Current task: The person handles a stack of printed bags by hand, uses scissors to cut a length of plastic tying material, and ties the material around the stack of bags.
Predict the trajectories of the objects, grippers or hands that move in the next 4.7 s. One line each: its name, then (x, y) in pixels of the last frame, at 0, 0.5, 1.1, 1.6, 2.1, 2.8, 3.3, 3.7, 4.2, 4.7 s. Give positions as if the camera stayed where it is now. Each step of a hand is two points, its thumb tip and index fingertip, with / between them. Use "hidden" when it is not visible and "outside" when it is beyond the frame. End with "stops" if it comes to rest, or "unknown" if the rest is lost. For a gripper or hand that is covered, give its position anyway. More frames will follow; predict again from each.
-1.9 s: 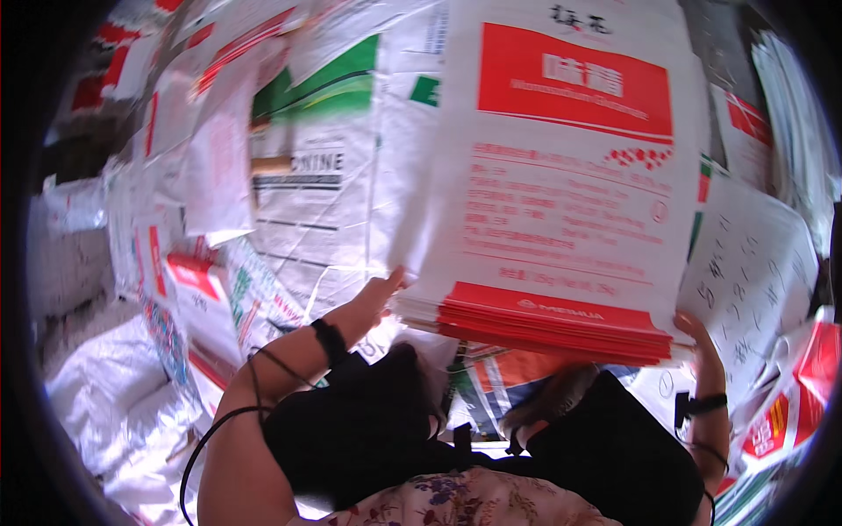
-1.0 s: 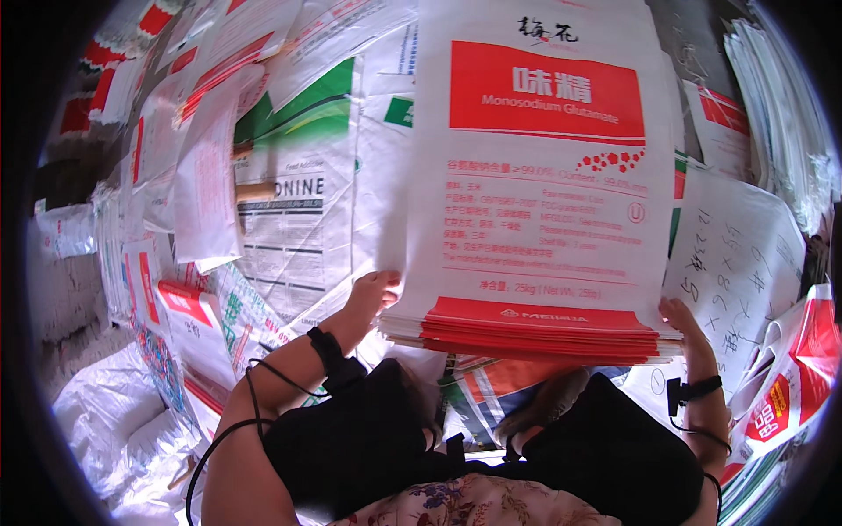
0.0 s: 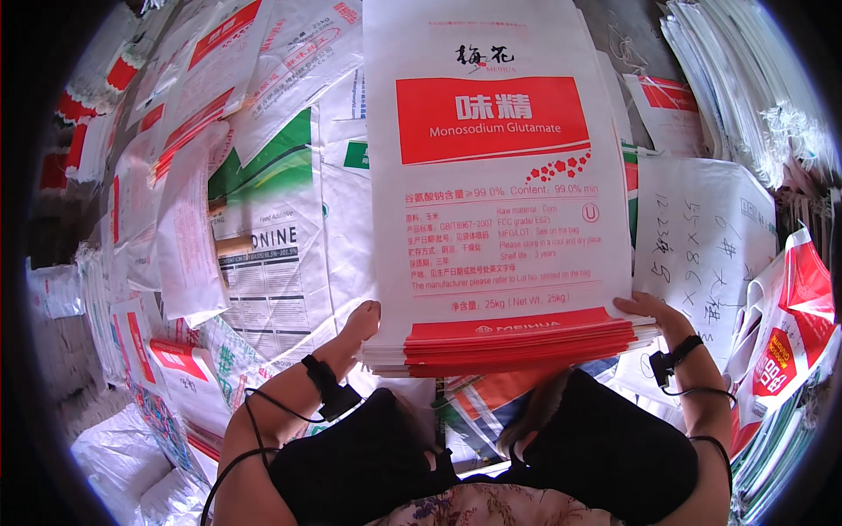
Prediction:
stack of red and white printed MSG bags: (497, 192) (487, 202) (464, 203) (474, 212) (472, 220) (482, 213) (481, 210) (490, 213) (476, 212) (469, 215)
left hand: (380, 312)/(381, 310) (361, 302)/(356, 307) (307, 300)/(313, 309) (270, 294)/(280, 304) (310, 270)/(297, 260) (400, 364)/(398, 329) (415, 368)/(427, 331) (423, 374)/(434, 336) (419, 368)/(427, 331) (431, 365)/(428, 329)
right hand: (615, 300)/(612, 301) (598, 320)/(596, 310) (603, 345)/(598, 343) (595, 363)/(592, 358) (621, 350)/(630, 325) (546, 379)/(560, 356) (611, 336)/(611, 330) (601, 364)/(600, 359) (598, 360)/(599, 326) (564, 379)/(562, 337)

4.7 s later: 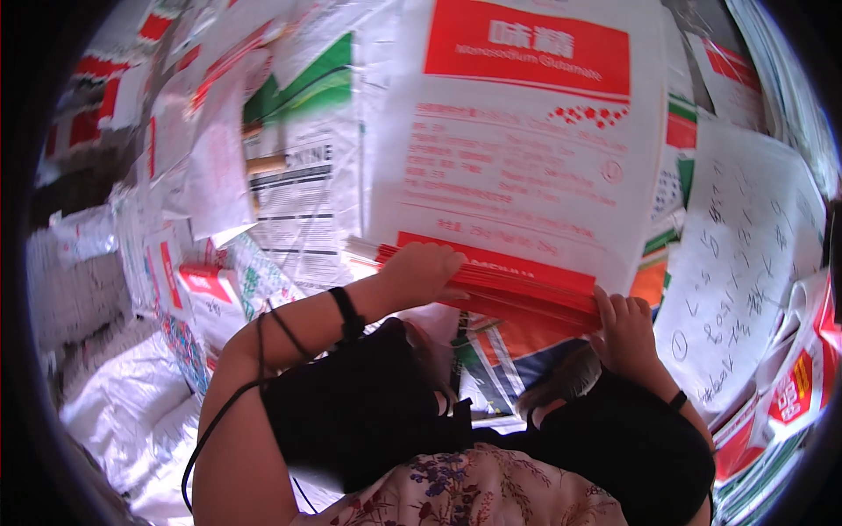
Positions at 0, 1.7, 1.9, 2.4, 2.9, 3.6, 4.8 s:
stack of red and white printed MSG bags: (517, 142) (547, 139) stops
left hand: (459, 298)/(461, 258) (520, 235)/(514, 254) (566, 222)/(555, 240) (638, 232)/(623, 237) (670, 243)/(651, 250) (668, 280)/(653, 278) (574, 181)/(563, 184)
right hand: (595, 339)/(601, 290) (652, 319)/(661, 297) (623, 343)/(625, 333) (650, 291)/(645, 288) (651, 283)/(645, 271) (657, 278)/(649, 283) (659, 312)/(657, 314)

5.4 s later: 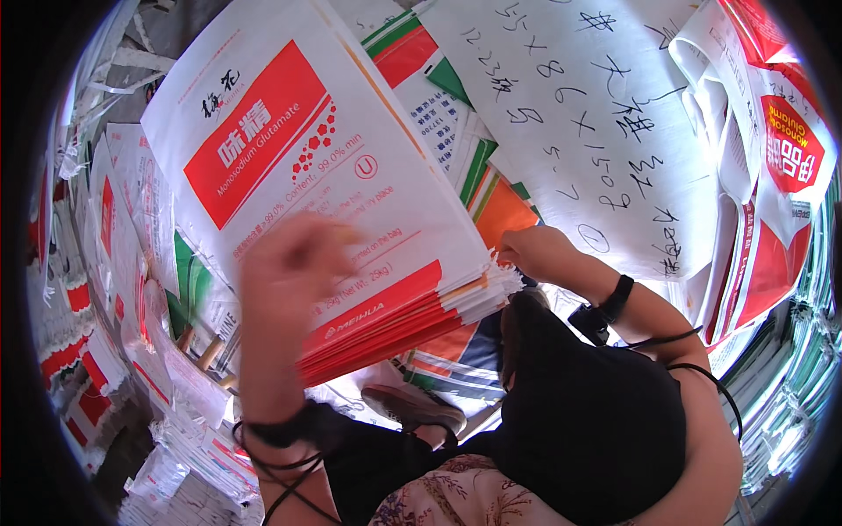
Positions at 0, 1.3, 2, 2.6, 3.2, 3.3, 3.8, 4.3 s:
left hand: (338, 232)/(351, 234) (483, 246)/(477, 253) (468, 243)/(463, 247) (472, 252)/(469, 251) (476, 252)/(469, 249) (479, 249)/(469, 244) (467, 249)/(459, 247) (472, 238)/(473, 240)
right hand: (504, 257)/(513, 254) (495, 241)/(496, 234) (482, 249)/(483, 243) (483, 250)/(487, 245) (481, 241)/(484, 243) (484, 241)/(486, 243) (504, 247)/(510, 246) (505, 203)/(505, 218)

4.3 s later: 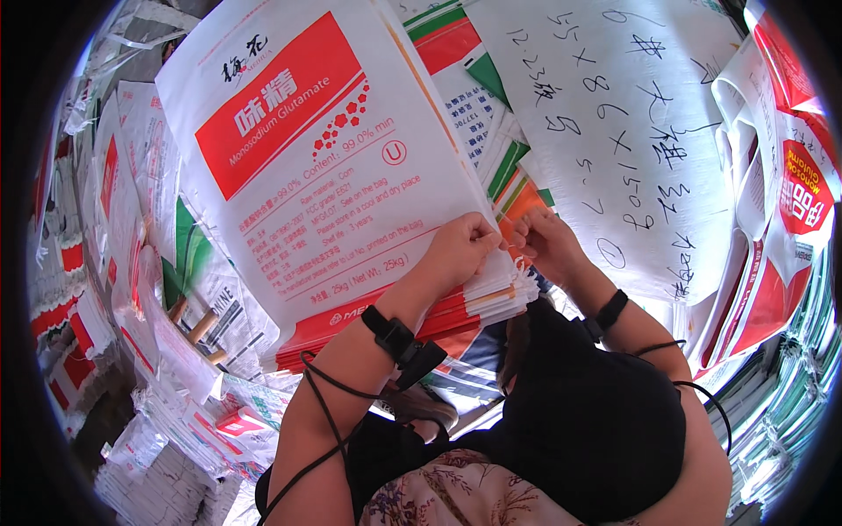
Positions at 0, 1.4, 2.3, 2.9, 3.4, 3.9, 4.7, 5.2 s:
left hand: (496, 238)/(497, 240) (507, 240)/(505, 243) (505, 193)/(505, 195) (497, 225)/(498, 233) (516, 221)/(511, 216) (506, 238)/(505, 231) (491, 230)/(494, 233) (479, 244)/(483, 246)
right hand: (533, 207)/(530, 222) (535, 222)/(534, 230) (519, 178)/(528, 185) (535, 188)/(540, 205) (508, 240)/(511, 238) (519, 228)/(527, 238) (521, 184)/(521, 195) (522, 192)/(524, 204)

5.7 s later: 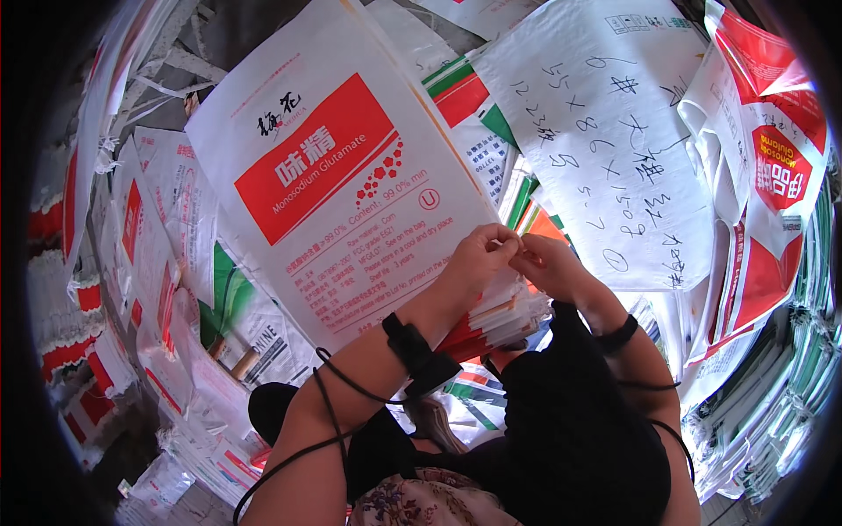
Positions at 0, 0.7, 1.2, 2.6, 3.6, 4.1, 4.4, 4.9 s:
left hand: (517, 240)/(522, 242) (522, 260)/(521, 259) (518, 262)/(514, 259) (516, 261)/(516, 257) (511, 255)/(513, 251) (512, 257)/(511, 249) (497, 267)/(496, 262) (502, 238)/(497, 265)
right hand: (513, 260)/(518, 256) (527, 242)/(529, 245) (511, 202)/(510, 213) (530, 258)/(532, 253) (529, 264)/(521, 257) (548, 263)/(540, 257) (551, 268)/(549, 269) (539, 236)/(544, 250)

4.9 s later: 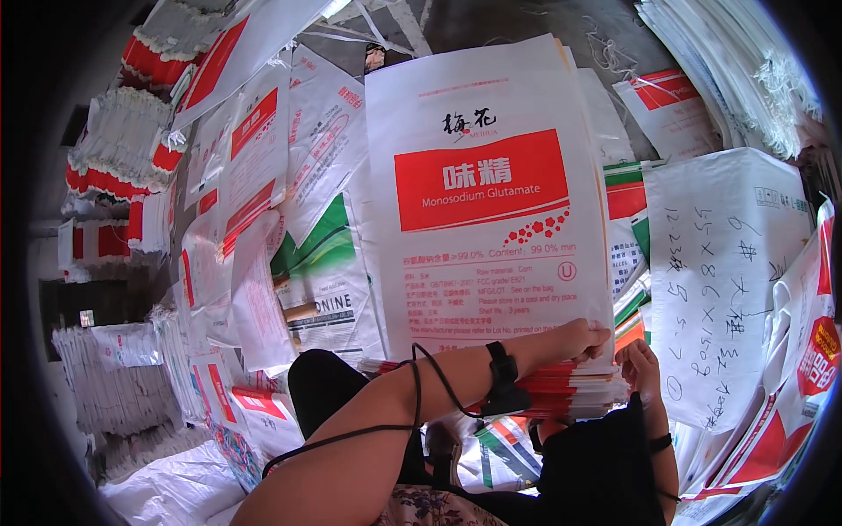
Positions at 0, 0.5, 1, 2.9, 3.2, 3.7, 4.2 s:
scissors with black and blue handles: hidden hidden hidden (496, 171) (634, 259) (662, 284) (658, 349)
left hand: (610, 332)/(596, 351) (593, 325)/(581, 342) (329, 233)/(335, 238) (490, 166)/(486, 170) (653, 260)/(640, 254) (670, 276)/(665, 269) (587, 329)/(574, 327)
right hand: (632, 342)/(630, 355) (634, 342)/(631, 355) (664, 339)/(660, 336) (596, 284)/(588, 247) (648, 281)/(657, 241) (668, 307)/(679, 274) (655, 370)/(661, 331)

